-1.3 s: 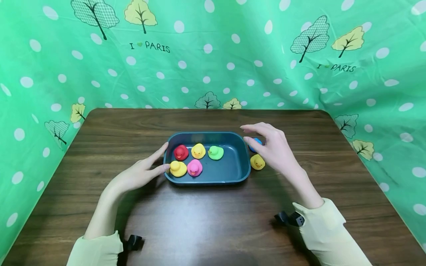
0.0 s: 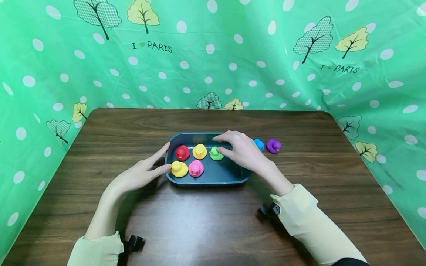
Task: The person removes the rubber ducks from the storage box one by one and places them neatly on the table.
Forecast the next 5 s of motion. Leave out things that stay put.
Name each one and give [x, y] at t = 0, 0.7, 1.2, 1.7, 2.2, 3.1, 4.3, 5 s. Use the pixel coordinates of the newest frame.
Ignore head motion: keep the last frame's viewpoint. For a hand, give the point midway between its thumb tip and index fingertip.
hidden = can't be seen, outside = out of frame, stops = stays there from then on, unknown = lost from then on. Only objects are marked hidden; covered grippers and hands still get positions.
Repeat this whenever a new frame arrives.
green rubber duck: [216, 154] [216, 154] [217, 153] [217, 151] [223, 147] [247, 141] [276, 146] [282, 146]
right hand: [221, 145] [217, 151] [217, 152] [217, 150] [225, 145] [252, 138] [284, 143] [290, 143]

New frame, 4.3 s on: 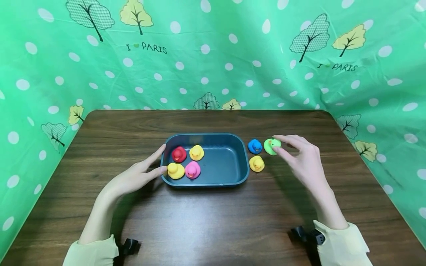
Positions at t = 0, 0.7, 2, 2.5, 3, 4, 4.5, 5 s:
green rubber duck: [272, 146] [278, 147] [275, 157] [275, 162] stops
right hand: [281, 143] [287, 143] [283, 154] [282, 158] [281, 160] [285, 147] [281, 142] [271, 137]

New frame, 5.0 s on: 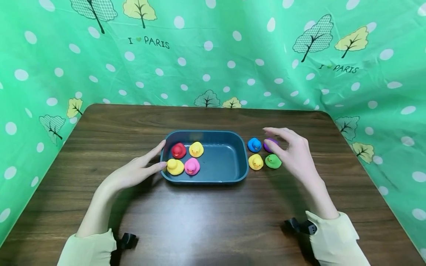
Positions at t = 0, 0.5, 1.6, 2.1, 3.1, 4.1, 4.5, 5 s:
pink rubber duck: [192, 166] [192, 166] [192, 166] [192, 166] [192, 167] [202, 156] [218, 148] [243, 146]
right hand: [272, 136] [248, 133] [202, 148] [196, 159] [192, 169] [206, 156] [222, 148] [250, 147]

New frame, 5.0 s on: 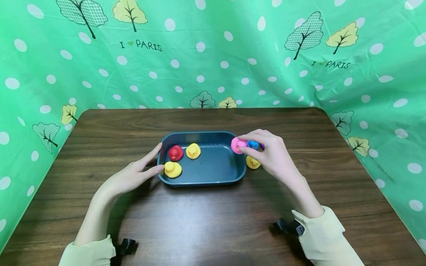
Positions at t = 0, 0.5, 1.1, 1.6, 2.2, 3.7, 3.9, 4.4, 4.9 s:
pink rubber duck: [239, 146] [261, 142] [278, 140] [285, 141] [290, 142] [289, 155] stops
right hand: [246, 146] [268, 142] [287, 139] [295, 139] [298, 140] [296, 152] [295, 153] [293, 154] [297, 148]

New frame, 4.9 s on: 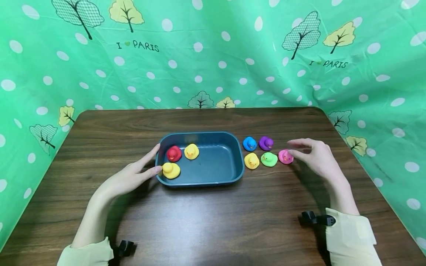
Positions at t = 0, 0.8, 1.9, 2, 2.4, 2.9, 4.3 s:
right hand: [295, 148] [294, 135] [250, 128] [245, 128] [230, 129] [209, 134] [191, 148]

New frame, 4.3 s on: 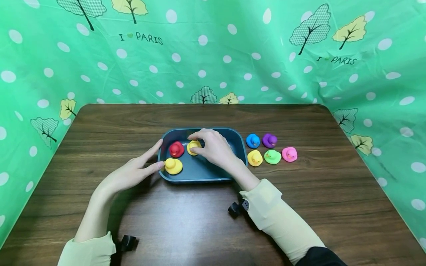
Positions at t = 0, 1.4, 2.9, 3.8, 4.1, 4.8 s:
yellow rubber duck: [194, 148] [197, 148] [236, 125] [280, 125] [287, 128] [288, 137]
right hand: [194, 144] [198, 147] [241, 124] [287, 123] [295, 126] [297, 133]

